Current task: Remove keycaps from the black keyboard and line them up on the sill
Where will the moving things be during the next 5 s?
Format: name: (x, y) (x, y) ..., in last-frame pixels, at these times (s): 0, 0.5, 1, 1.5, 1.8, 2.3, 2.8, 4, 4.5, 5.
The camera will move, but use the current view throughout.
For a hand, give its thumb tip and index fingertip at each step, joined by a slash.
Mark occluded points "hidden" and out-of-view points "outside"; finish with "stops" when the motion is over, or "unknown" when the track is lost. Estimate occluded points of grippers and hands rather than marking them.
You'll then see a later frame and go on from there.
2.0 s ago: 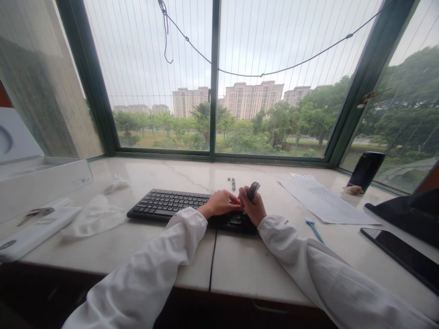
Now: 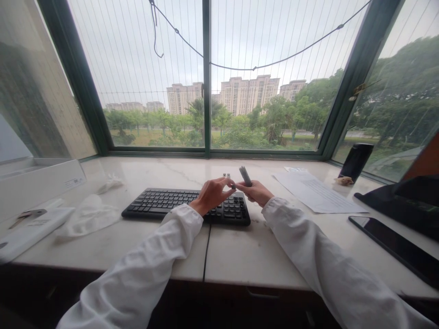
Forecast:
dark gray keycap puller with brush: (246, 178) (244, 186) (246, 188) (244, 188) (243, 188) (243, 189) (243, 189) (267, 173) (257, 179) (255, 179)
small black keycap: (233, 186) (213, 179) (224, 176) hidden hidden hidden hidden (224, 177) stops
left hand: (235, 190)/(234, 186) (215, 181)/(214, 178) (223, 177)/(222, 176) (226, 177)/(225, 177) (226, 177)/(224, 178) (225, 177)/(223, 179) (226, 177)/(223, 179) (241, 206)/(239, 200) (238, 208)/(237, 204) (238, 208)/(237, 204)
right hand: (235, 183)/(233, 187) (247, 190)/(249, 192) (255, 193)/(254, 192) (253, 193)/(251, 191) (252, 193)/(251, 192) (252, 194)/(251, 192) (251, 193)/(250, 192) (256, 167)/(256, 181) (244, 175)/(248, 187) (241, 175)/(246, 188)

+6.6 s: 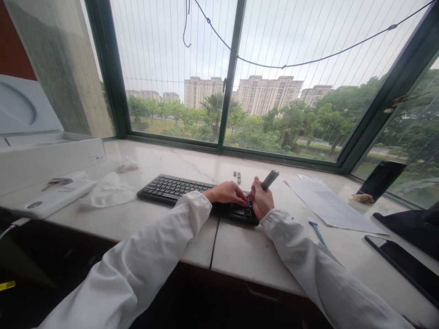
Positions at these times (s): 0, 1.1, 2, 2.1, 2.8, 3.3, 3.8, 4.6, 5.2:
dark gray keycap puller with brush: (269, 181) (256, 184) (270, 171) (265, 175) (260, 176) (256, 178) (257, 179) stops
small black keycap: hidden hidden (246, 199) (247, 198) (244, 179) (244, 180) (232, 178) (236, 171) (235, 173)
left hand: (247, 206)/(246, 202) (246, 206)/(242, 202) (247, 200)/(245, 200) (247, 202)/(246, 200) (247, 184)/(245, 178) (246, 184)/(246, 182) (234, 181)/(235, 178) (236, 177)/(238, 171) (236, 177)/(237, 170)
right hand: (255, 175)/(257, 186) (245, 181)/(246, 194) (261, 171)/(262, 184) (258, 176)/(261, 188) (249, 180)/(244, 184) (246, 182)/(244, 187) (254, 182)/(251, 185) (265, 187)/(263, 188) (264, 187)/(263, 189)

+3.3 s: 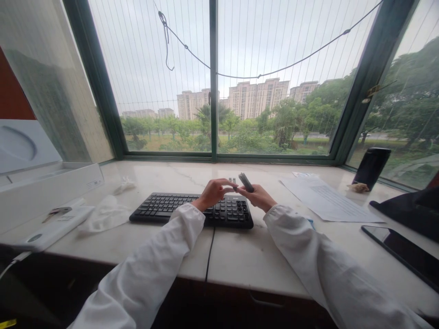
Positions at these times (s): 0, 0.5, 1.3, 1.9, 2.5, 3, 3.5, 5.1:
dark gray keycap puller with brush: (246, 184) (249, 184) (251, 186) (251, 187) (251, 187) (253, 183) (265, 183) (252, 185)
small black keycap: (235, 187) (225, 186) (230, 178) (230, 180) stops
left hand: (237, 191)/(238, 188) (227, 189)/(228, 186) (231, 184)/(232, 178) (231, 184)/(232, 177) (231, 184)/(232, 178) (234, 183)/(233, 181) (246, 221)/(243, 213) unknown
right hand: (237, 189)/(237, 194) (246, 188)/(245, 191) (258, 190)/(258, 192) (258, 191)/(258, 193) (257, 191)/(257, 192) (254, 184)/(255, 190) (254, 176)/(252, 188) (240, 183)/(241, 195)

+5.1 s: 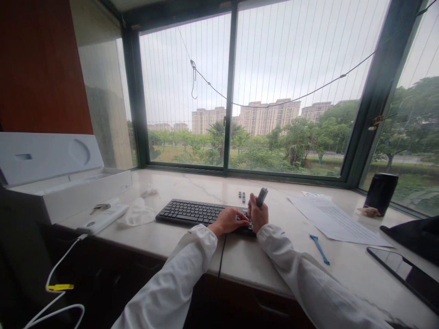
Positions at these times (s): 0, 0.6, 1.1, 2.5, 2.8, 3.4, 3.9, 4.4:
dark gray keycap puller with brush: (261, 198) (267, 201) (267, 201) (255, 204) (260, 200) (247, 202) (251, 201) (259, 202)
right hand: (251, 195)/(251, 206) (257, 196)/(257, 206) (256, 195)/(256, 206) (244, 202)/(250, 214) (249, 197)/(253, 209) (240, 209)/(242, 211) (241, 207)/(243, 210) (258, 205)/(259, 209)

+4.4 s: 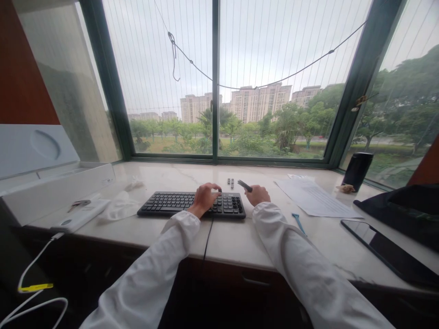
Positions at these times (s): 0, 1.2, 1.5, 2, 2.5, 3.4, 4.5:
small black keycap: (220, 190) (229, 183) stops
left hand: (221, 193)/(222, 189) (228, 186)/(229, 183) (229, 186)/(229, 183) (229, 186)/(229, 183) (230, 186)/(229, 183) (238, 207)/(235, 202) (237, 213)/(235, 210)

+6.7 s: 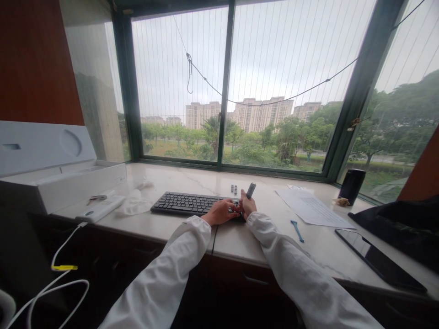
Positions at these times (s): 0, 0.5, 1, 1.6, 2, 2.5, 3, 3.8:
dark gray keycap puller with brush: (250, 192) (243, 193) (243, 199) (243, 202) (257, 191) (240, 195) (242, 193) (249, 195)
small black keycap: hidden hidden hidden hidden (236, 206) (228, 198) (232, 199) (231, 190)
right hand: (241, 188)/(245, 198) (235, 193)/(237, 202) (232, 198)/(237, 207) (232, 199)/(237, 208) (247, 188)/(247, 198) (233, 200)/(234, 202) (235, 197)/(234, 200) (253, 200)/(254, 202)

